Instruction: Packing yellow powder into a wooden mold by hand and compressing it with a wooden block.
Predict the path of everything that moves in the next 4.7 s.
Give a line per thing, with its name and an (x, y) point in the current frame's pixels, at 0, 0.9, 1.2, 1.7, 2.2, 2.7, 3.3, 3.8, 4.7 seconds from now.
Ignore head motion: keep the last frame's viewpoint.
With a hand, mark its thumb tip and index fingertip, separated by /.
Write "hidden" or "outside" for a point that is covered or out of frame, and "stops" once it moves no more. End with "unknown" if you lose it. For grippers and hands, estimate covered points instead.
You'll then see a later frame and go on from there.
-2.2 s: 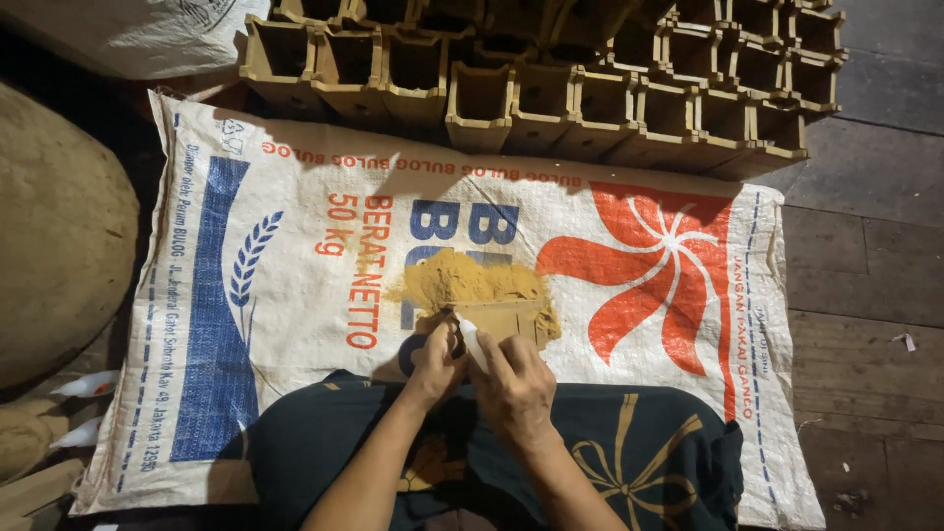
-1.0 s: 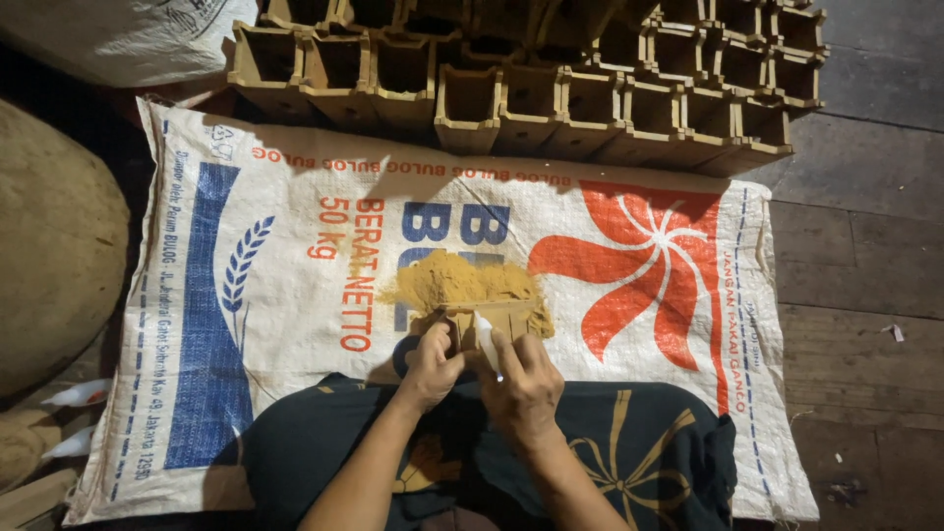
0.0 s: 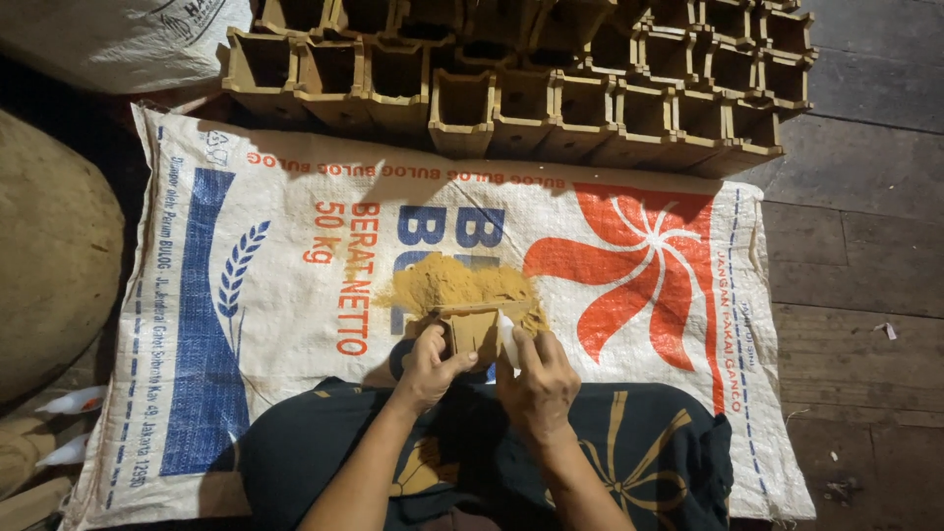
small tapered wooden mold: (479, 332) (480, 332) (481, 331) (480, 325) (480, 325) (395, 272) (373, 263) (460, 307) (468, 309)
small white squeeze bottle: (507, 339) (529, 337) (547, 336) (467, 341) (545, 309) (617, 318) stops
left hand: (473, 356)/(462, 343) (494, 356)/(455, 332) (489, 356)/(450, 332) (456, 355)/(445, 331) (485, 350)/(457, 333) (397, 307)/(383, 298) (379, 296)/(358, 258) (417, 311)/(428, 294) (452, 299)/(447, 329)
right hand: (507, 347)/(518, 327) (530, 338)/(533, 325) (540, 335)/(551, 321) (470, 354)/(479, 331) (540, 320)/(554, 309) (599, 314)/(631, 311) (504, 328)/(509, 313) (501, 349)/(501, 345) (522, 317)/(524, 315)

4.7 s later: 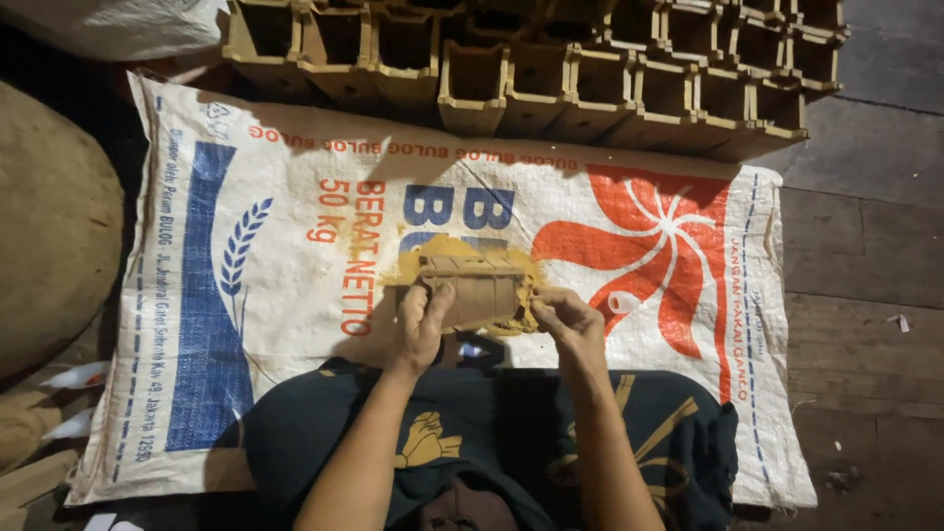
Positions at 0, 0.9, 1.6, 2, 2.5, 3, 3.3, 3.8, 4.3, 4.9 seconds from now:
left hand: (454, 282)/(449, 313) (441, 281)/(448, 285) (438, 293)/(444, 272) (440, 285)/(439, 265) (444, 280)/(445, 256) (455, 282)/(443, 251) (452, 285)/(444, 261) (445, 291)/(444, 266) (424, 282)/(429, 267) (422, 284)/(439, 263)
right hand: (527, 302)/(529, 300) (508, 324)/(514, 299) (503, 320)/(521, 300) (525, 318)/(522, 299) (495, 318)/(503, 306) (490, 320)/(518, 297) (486, 332)/(519, 297) (469, 333)/(522, 287) (482, 334)/(475, 315) (519, 310)/(523, 317)

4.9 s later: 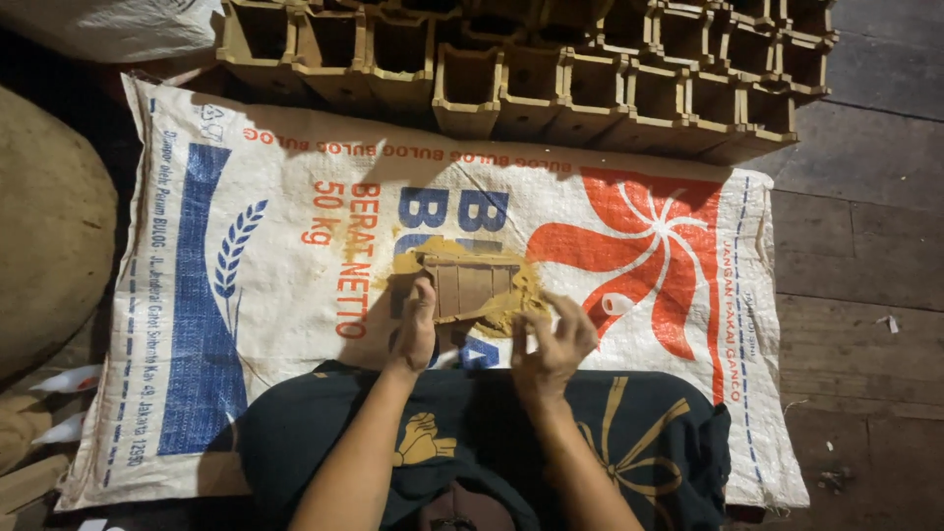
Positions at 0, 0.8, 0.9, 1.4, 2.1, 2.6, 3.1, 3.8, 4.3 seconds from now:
right hand: (515, 310)/(519, 317) (464, 338)/(466, 315) (461, 339)/(463, 315) (457, 343)/(470, 311) (506, 320)/(514, 314) (512, 316)/(511, 325) (458, 336)/(460, 318) (517, 327)/(515, 318) (519, 326)/(515, 321)

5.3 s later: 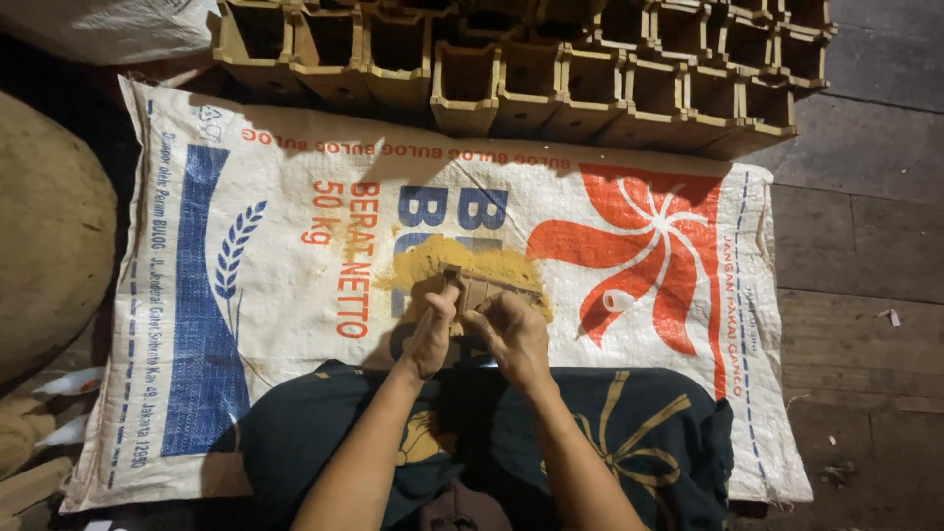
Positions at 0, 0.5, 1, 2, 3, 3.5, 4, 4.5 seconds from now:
small tapered wooden mold: (488, 298) (486, 293) (479, 285) (467, 286) (480, 297) (475, 297) (459, 286) (464, 294)
left hand: (434, 282)/(470, 254) (433, 287)/(454, 260) (416, 289)/(445, 257) (396, 280)/(430, 251) (421, 289)/(460, 254) (413, 290)/(449, 255) (415, 283)/(437, 250) (404, 296)/(426, 267)
right hand: (468, 320)/(482, 319) (495, 300)/(510, 310) (496, 312)/(515, 295) (446, 346)/(448, 320) (459, 314)/(484, 278) (441, 323)/(479, 275) (516, 328)/(519, 318) (500, 333)/(505, 319)

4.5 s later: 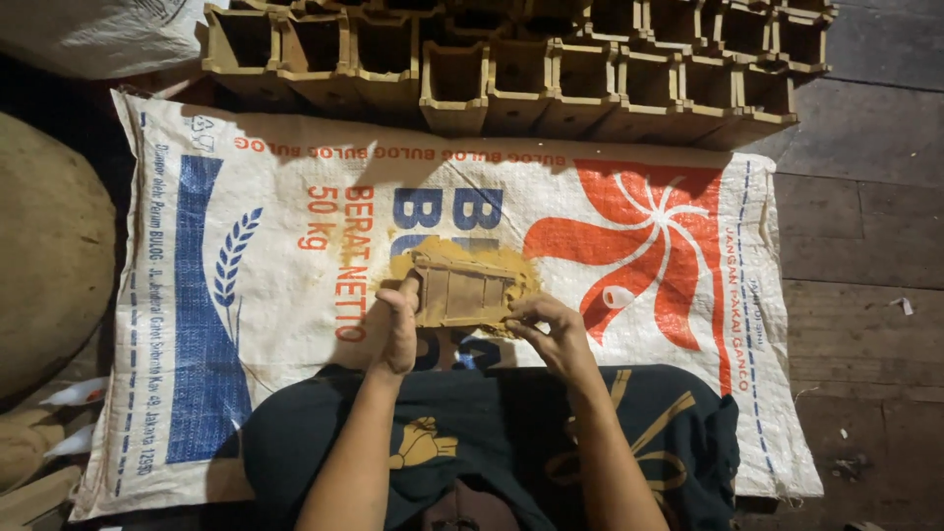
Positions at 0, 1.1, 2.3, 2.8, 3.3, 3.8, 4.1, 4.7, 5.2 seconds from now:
small white squeeze bottle: (617, 296) (617, 296) (617, 296) (617, 296) (615, 299) (555, 309) (462, 343) (449, 351) (449, 354)
left hand: (402, 296)/(424, 266) (394, 294)/(425, 268) (396, 292)/(423, 268) (412, 289)/(438, 261) (402, 291)/(422, 264) (393, 291)/(424, 258) (383, 294)/(446, 272) (384, 297)/(450, 275) (389, 298)/(451, 266)
right hand: (499, 331)/(504, 317) (506, 313)/(523, 299) (499, 326)/(503, 315) (495, 329)/(515, 300) (593, 293)/(651, 301) (547, 311)/(565, 283) (470, 356)/(479, 329) (461, 358)/(465, 334) (463, 362)/(462, 338)

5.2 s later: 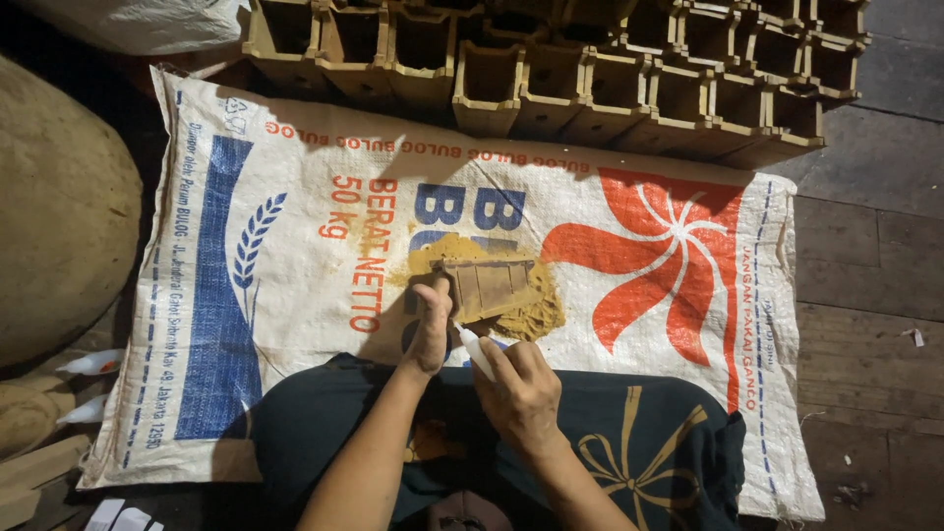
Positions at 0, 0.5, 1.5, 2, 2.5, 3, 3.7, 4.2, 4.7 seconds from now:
small white squeeze bottle: (475, 350) (474, 350) (486, 347) (496, 345) (503, 343) (511, 342) (522, 340) (532, 337) (540, 336)
left hand: (416, 293)/(475, 267) (416, 293)/(476, 275) (416, 292)/(472, 271) (413, 294)/(471, 270) (415, 295)/(474, 267) (415, 295)/(467, 263) (416, 295)/(472, 266) (411, 293)/(452, 266) (407, 292)/(443, 263)
right hand: (482, 361)/(485, 337) (481, 361)/(484, 339) (488, 354)/(495, 335) (497, 352)/(505, 333) (504, 349)/(513, 335) (511, 347)/(519, 335) (520, 343)/(530, 333) (529, 341)/(539, 330) (537, 338)/(544, 334)

